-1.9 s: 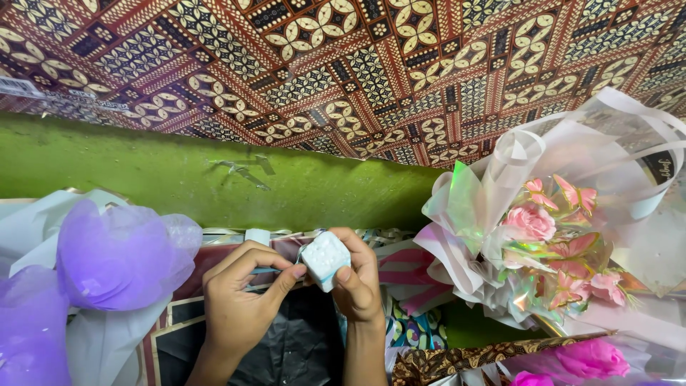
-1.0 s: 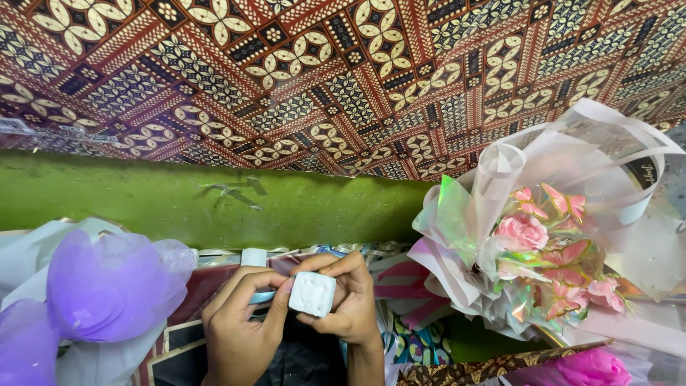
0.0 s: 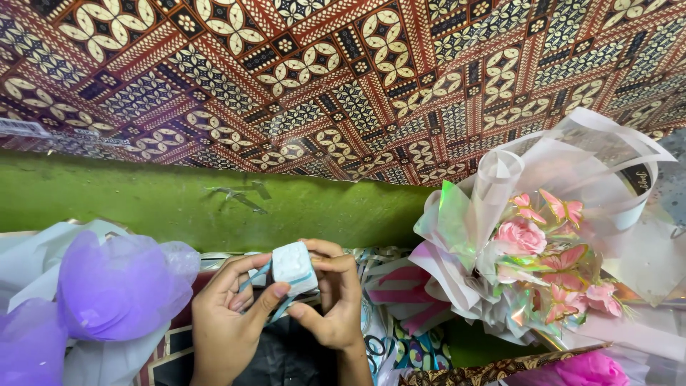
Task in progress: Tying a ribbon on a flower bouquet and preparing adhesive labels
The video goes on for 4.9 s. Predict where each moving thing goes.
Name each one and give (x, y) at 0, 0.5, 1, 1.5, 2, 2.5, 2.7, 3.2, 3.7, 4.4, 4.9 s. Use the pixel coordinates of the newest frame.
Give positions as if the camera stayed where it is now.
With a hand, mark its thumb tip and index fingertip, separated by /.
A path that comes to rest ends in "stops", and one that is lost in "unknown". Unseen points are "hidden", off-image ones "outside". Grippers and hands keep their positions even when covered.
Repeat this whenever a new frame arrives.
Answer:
white foam block: (294, 268) (307, 279) (315, 277) (319, 285) (317, 280) (306, 275) (308, 272) (319, 264) (304, 273) (311, 271) (315, 259)
light blue ribbon: (273, 289) (272, 288) (326, 274) (313, 296) (325, 293) (316, 280) (316, 276) (316, 277) (310, 274) (318, 280) (316, 270)
left hand: (285, 284)/(271, 260) (287, 291)/(287, 269) (283, 274)/(288, 269) (296, 289)/(295, 274) (284, 283)/(289, 277) (274, 275)/(280, 269) (273, 272)/(280, 271) (284, 276)/(291, 265) (296, 289)/(282, 261) (280, 271)/(287, 268) (278, 271)/(286, 277)
right hand: (292, 299)/(315, 267) (322, 295)/(302, 253) (307, 298)/(315, 255) (302, 305)/(328, 266) (333, 291)/(312, 253) (312, 293)/(310, 250) (307, 291)/(314, 248) (305, 275)/(333, 246) (320, 302)/(323, 248) (311, 290)/(313, 252) (308, 275)/(325, 241)

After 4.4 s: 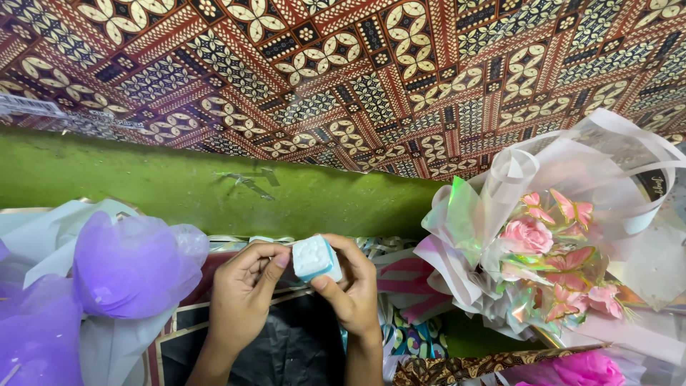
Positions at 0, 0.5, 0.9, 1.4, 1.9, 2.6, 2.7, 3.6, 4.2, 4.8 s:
white foam block: (316, 259) (321, 247) (320, 249) (316, 245) (314, 255) (321, 251) (324, 248) (317, 250) (304, 250) (317, 237)
light blue ribbon: (323, 268) (321, 258) (319, 260) (312, 257) (315, 267) (322, 258) (323, 255) (321, 256) (303, 251) (312, 243)
left hand: (286, 258)/(293, 255) (284, 258)/(291, 263) (282, 256)/(290, 259) (301, 269)/(291, 249) (294, 268)/(290, 250) (293, 260)/(296, 273) (296, 263)/(294, 279) (290, 264)/(288, 278) (288, 263)/(273, 285) (291, 262)/(291, 278)
right hand: (316, 278)/(319, 240) (314, 263)/(331, 230) (305, 260)/(333, 232) (305, 254)/(330, 239) (342, 268)/(310, 231) (314, 269)/(328, 230) (311, 266)/(332, 227) (298, 265)/(333, 238) (311, 269)/(319, 239) (320, 255)/(332, 226)

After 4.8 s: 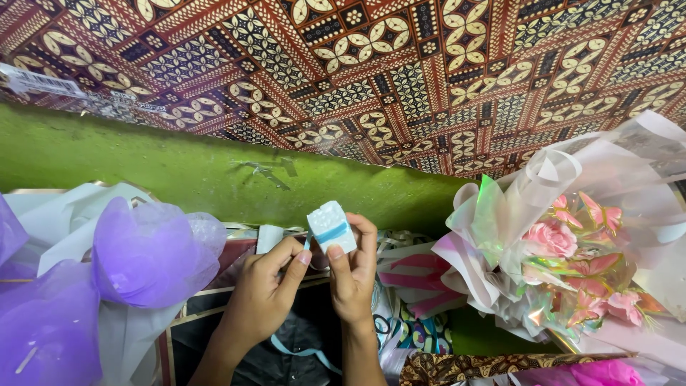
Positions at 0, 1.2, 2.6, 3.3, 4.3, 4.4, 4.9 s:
white foam block: (331, 229) (322, 236) (323, 234) (327, 227) (312, 224) (311, 226) (307, 243)
light blue ribbon: (327, 235) (324, 241) (327, 242) (327, 234) (308, 233) (307, 233) (303, 242)
left hand: (306, 254)/(304, 270) (303, 251)/(300, 267) (299, 248)/(298, 261) (295, 246)/(300, 250) (304, 253)/(292, 261) stops
right hand: (335, 248)/(346, 219) (328, 255)/(327, 216) (343, 244)/(328, 220) (346, 241)/(335, 214) (313, 247)/(331, 216) (311, 247)/(331, 218) (347, 268)/(325, 220)

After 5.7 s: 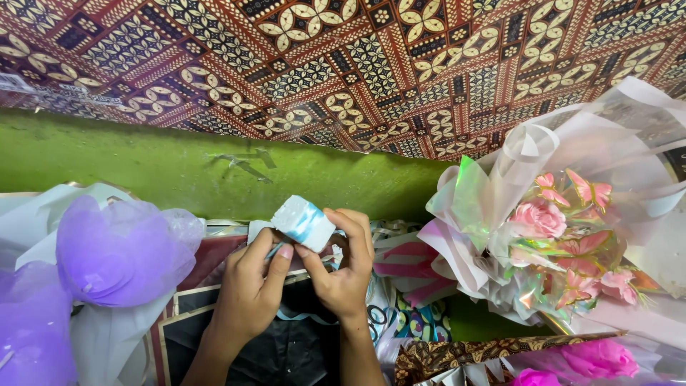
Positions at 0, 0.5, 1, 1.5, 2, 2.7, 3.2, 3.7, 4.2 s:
white foam block: (303, 224) (299, 238) (309, 229) (304, 227) (312, 232) (313, 308) (337, 252) (334, 216) (319, 217)
light blue ribbon: (302, 227) (299, 241) (312, 236) (304, 231) (318, 238) (306, 298) (346, 252) (333, 223) (316, 221)
left hand: (286, 248)/(288, 255) (301, 261)/(298, 237) (291, 249)/(291, 259) (293, 256)/(288, 259) (298, 259)/(286, 263) (256, 245)/(271, 240) (290, 245)/(300, 243) (309, 253)/(316, 253) (299, 252)/(306, 258)
right hand: (303, 243)/(325, 215) (339, 253)/(320, 214) (316, 252)/(319, 217) (296, 250)/(322, 217) (311, 257)/(335, 221) (335, 320)/(314, 273) (353, 274)/(347, 228) (347, 238)/(345, 208) (319, 241)/(340, 211)

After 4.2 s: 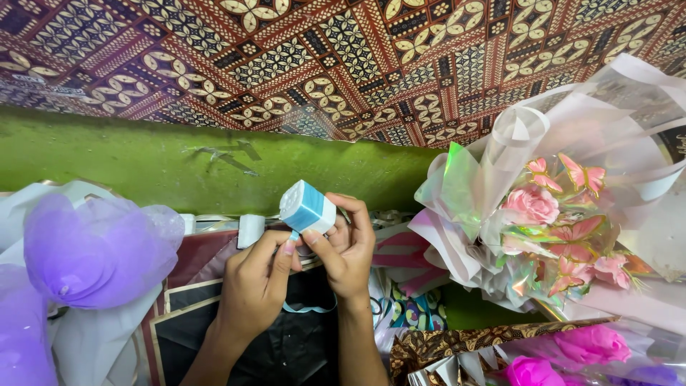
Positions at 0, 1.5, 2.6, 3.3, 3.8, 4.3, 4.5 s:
white foam block: (308, 209) (306, 222) (287, 225) (307, 212) (290, 217) (296, 223) (300, 218)
light blue ribbon: (304, 213) (310, 226) (285, 228) (308, 216) (293, 222) (299, 226) (302, 223)
left hand: (288, 246)/(296, 251) (282, 240)/(284, 250) (286, 247)/(280, 260) (279, 236)/(275, 262) (290, 242)/(286, 254) (284, 244)/(275, 266) (278, 242)/(279, 260)
right hand: (309, 233)/(329, 202) (319, 230)/(302, 222) (284, 243)/(308, 210) (317, 223)/(308, 199) (294, 240)/(307, 198) (322, 234)/(312, 207) (325, 230)/(319, 211)

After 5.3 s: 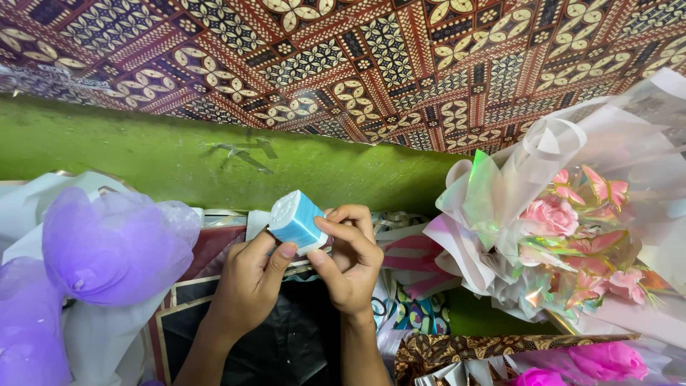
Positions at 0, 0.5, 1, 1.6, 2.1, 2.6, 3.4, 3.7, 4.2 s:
white foam block: (298, 222) (329, 221) (311, 224) (316, 230) (312, 216) (303, 219) (334, 210) (335, 220) (347, 210)
light blue ribbon: (299, 226) (328, 227) (311, 228) (315, 232) (312, 220) (305, 223) (330, 219) (324, 238) (297, 254)
left hand: (290, 245)/(282, 261) (296, 246)/(299, 259) (296, 247)/(304, 251) (291, 243)/(292, 262) (290, 238)/(296, 253) (287, 236)/(286, 260) (306, 260)/(306, 283) (281, 328)/(295, 327) (246, 262)/(233, 288)
right hand: (318, 252)/(320, 222) (340, 228)/(321, 207) (306, 241)/(317, 205) (332, 239)/(306, 234) (305, 231)/(318, 197) (327, 242)/(315, 191) (331, 230)/(351, 196) (333, 248)/(357, 209) (344, 235)/(366, 196)

